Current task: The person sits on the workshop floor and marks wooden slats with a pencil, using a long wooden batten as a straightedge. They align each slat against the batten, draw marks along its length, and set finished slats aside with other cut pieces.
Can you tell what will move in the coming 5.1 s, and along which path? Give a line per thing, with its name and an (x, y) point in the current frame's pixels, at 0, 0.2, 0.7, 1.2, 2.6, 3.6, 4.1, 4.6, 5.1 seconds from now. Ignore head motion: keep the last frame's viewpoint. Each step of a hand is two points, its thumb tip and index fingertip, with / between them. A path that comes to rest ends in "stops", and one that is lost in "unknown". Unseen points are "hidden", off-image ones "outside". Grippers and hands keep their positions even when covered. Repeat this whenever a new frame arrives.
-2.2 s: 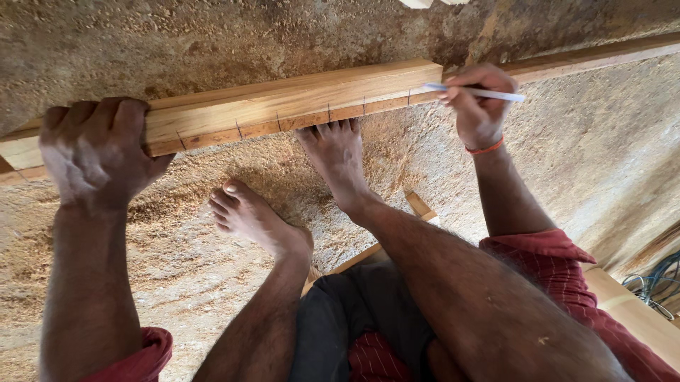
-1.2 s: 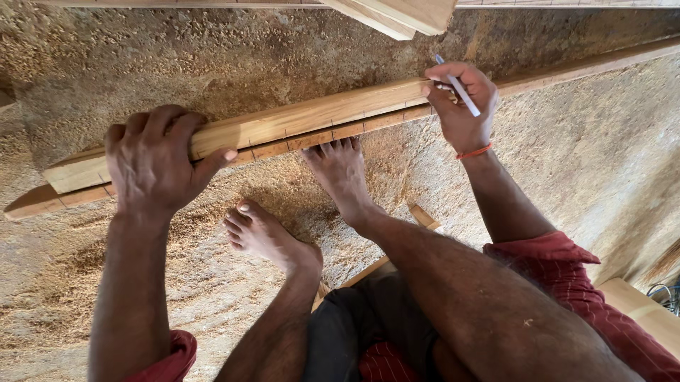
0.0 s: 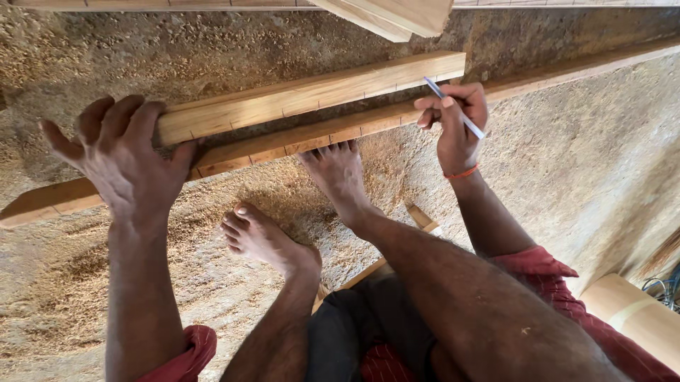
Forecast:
pale blue pencil: (454, 107) (451, 111) (445, 117) (426, 115) (401, 121) (355, 189) (362, 157) (337, 136) (333, 169)
light wooden slat with pencil marks: (310, 93) (311, 95) (301, 95) (343, 86) (371, 84) (371, 83) (382, 81) stops
left hand: (176, 134)/(157, 125) (180, 140)/(159, 127) (140, 129)/(132, 120) (191, 133)/(181, 106) (234, 138)/(220, 108) (212, 136)/(208, 114) (229, 133)/(224, 108) (233, 139)/(223, 106) (234, 138)/(221, 111)
right hand: (449, 102)/(446, 99) (446, 96)/(443, 94) (439, 104)/(436, 102) (418, 104)/(416, 102) (388, 112)/(385, 111) (344, 191)/(341, 187) (350, 151)/(354, 151) (328, 134)/(333, 131) (326, 173)/(318, 167)

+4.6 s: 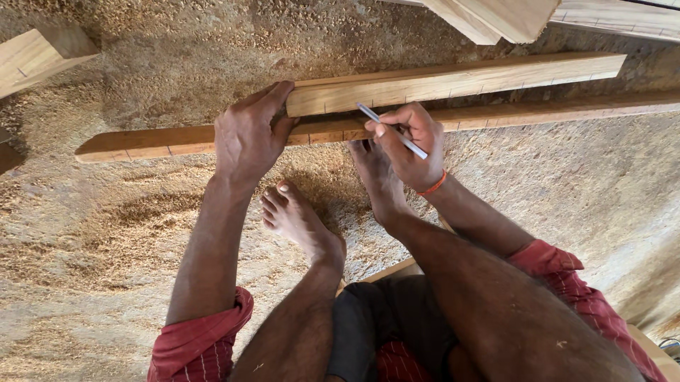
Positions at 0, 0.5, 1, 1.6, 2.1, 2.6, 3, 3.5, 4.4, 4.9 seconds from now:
pale blue pencil: (391, 131) (383, 161) (383, 180) (387, 178) (404, 182) (406, 162) (421, 146) (436, 110) (448, 114) (510, 3)
light wooden slat with pencil marks: (455, 82) (452, 82) (452, 80) (383, 57) (370, 45) (307, 7) (307, 7) (323, 37) outside outside
smooth tan wooden slat: (515, 16) (515, 16) (515, 16) (515, 16) (515, 16) (515, 16) (515, 16) (515, 16) (515, 16) outside
left hand: (290, 117)/(289, 83) (290, 117)/(285, 88) (300, 101)/(290, 82) (243, 80)/(220, 55) (233, 50)/(225, 21) (152, 67)/(123, 52) (154, 75)/(140, 67) (178, 7)/outside outside (145, 40)/outside
right hand: (382, 127)/(388, 125) (375, 164)/(368, 157) (367, 188)/(367, 183) (373, 188)/(371, 181) (384, 182)/(380, 173) (390, 168)/(385, 161) (400, 147)/(398, 139) (415, 113)/(417, 104) (427, 118)/(427, 110) (468, 35)/outside

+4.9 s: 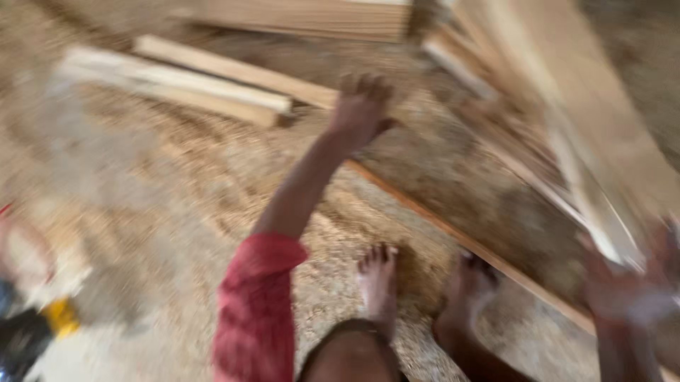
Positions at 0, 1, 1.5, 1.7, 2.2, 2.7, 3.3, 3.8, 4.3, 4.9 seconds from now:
pale blue pencil: (631, 249) (594, 280) (575, 290) (569, 277) (556, 259) (530, 258) (535, 235) (532, 224) (530, 235) (540, 254)
smooth tan wooden slat: (584, 111) (497, 225) (485, 229) (488, 231) (486, 218) (470, 226) (458, 232) (458, 243) (491, 273) (484, 304)
left hand: (399, 125)/(392, 84) (456, 239)/(466, 196) (441, 224)/(437, 175) (444, 213)/(430, 166) (441, 195)/(430, 163) (417, 205)/(404, 170) (423, 209)/(410, 167) (422, 206)/(407, 168) (429, 201)/(413, 141) (374, 272)/(360, 216)
right hand: (588, 249)/(637, 241) (550, 304)/(580, 265) (539, 317)/(563, 278) (542, 299)/(555, 271) (542, 268)/(540, 250) (506, 277)/(514, 248) (495, 249)/(515, 225) (488, 234)/(511, 212) (488, 253)/(515, 231) (481, 254)/(527, 213)

